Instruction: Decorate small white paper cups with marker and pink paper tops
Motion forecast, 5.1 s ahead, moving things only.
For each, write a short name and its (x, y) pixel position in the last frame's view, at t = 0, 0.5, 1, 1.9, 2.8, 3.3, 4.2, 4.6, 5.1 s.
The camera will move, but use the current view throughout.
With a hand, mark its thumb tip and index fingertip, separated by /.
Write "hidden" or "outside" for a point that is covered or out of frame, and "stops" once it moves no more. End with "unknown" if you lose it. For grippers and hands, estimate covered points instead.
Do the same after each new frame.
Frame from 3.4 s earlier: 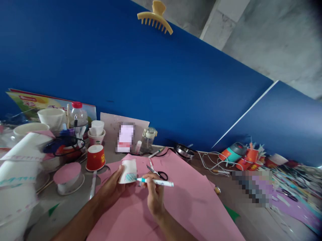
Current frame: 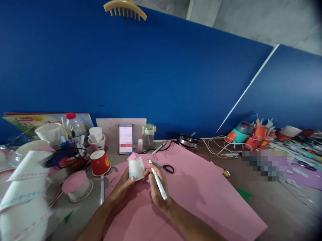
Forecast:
white marker with teal tip: (158, 183) (161, 177) (159, 178) (160, 178) (159, 179) (159, 179) (160, 177) stops
left hand: (137, 174)/(142, 164) (139, 174)/(144, 165) (136, 174)/(142, 170) (135, 173)/(142, 170) (138, 174)/(141, 172) (138, 175)/(141, 172) (138, 174)/(142, 171) stops
right hand: (151, 174)/(148, 165) (156, 174)/(148, 167) (153, 174)/(149, 172) (151, 173)/(149, 173) (149, 174)/(147, 175) (149, 174)/(147, 176) (150, 173)/(149, 176) stops

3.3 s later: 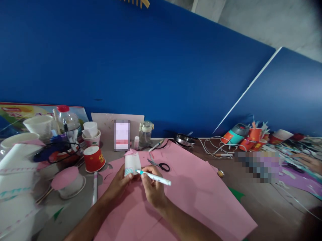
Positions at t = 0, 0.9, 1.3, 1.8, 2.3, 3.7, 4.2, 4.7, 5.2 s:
white marker with teal tip: (154, 177) (156, 176) (156, 174) (156, 174) (157, 174) (157, 173) (158, 170) (157, 173) (154, 175)
right hand: (144, 173)/(142, 175) (145, 172)/(144, 175) (147, 170)/(145, 173) (147, 170)/(145, 173) (147, 170)/(147, 173) (147, 170)/(146, 173) (149, 165)/(147, 168) (147, 168)/(146, 171) (145, 171)/(143, 170)

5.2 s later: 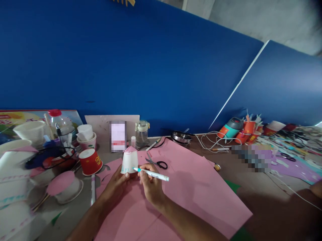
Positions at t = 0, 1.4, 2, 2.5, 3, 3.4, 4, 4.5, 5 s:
left hand: (131, 172)/(136, 164) (132, 172)/(135, 166) (132, 173)/(136, 163) (131, 173)/(134, 166) (131, 172)/(134, 165) (131, 172)/(134, 162) (128, 170)/(133, 159) stops

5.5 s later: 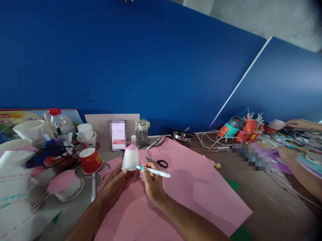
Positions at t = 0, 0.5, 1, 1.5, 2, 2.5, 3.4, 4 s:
white marker with teal tip: (153, 171) (154, 170) (154, 170) (155, 170) (160, 167) (153, 175) (152, 174) (150, 174)
left hand: (128, 168)/(133, 157) (128, 168)/(133, 157) (127, 167)/(133, 158) (127, 167)/(132, 157) (126, 166)/(132, 161) (125, 168)/(134, 161) (125, 167)/(129, 166) (126, 168)/(131, 165)
right hand: (144, 168)/(143, 169) (145, 166)/(144, 168) (144, 166)/(144, 169) (145, 165)/(144, 168) (153, 160)/(148, 158) (146, 168)/(142, 161) (143, 170)/(140, 167) (142, 170)/(139, 170)

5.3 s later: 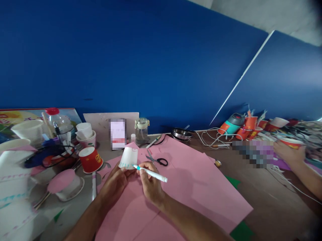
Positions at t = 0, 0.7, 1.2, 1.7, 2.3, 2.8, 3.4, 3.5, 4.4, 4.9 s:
white marker with teal tip: (150, 173) (152, 172) (151, 172) (151, 172) (155, 175) (151, 180) (151, 173) (150, 174) stops
right hand: (141, 169)/(139, 169) (143, 167)/(140, 167) (143, 168)/(139, 168) (142, 168)/(140, 169) (148, 165)/(145, 157) (143, 170)/(142, 159) (143, 169)/(139, 169) (142, 169)/(139, 169) (140, 170)/(137, 170) (140, 171)/(137, 171)

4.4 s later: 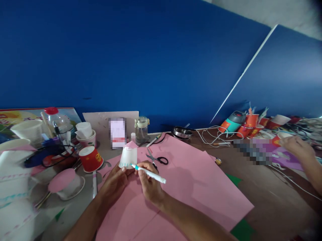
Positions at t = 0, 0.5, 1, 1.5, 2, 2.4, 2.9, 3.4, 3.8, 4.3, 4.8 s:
right hand: (141, 169)/(137, 168) (140, 170)/(137, 170) (147, 166)/(143, 156) (145, 170)/(141, 159) (145, 167)/(140, 165) (142, 169)/(138, 166) (142, 169)/(137, 166) (141, 169)/(137, 167) (143, 167)/(138, 167) (143, 168)/(138, 166) (141, 169)/(136, 167)

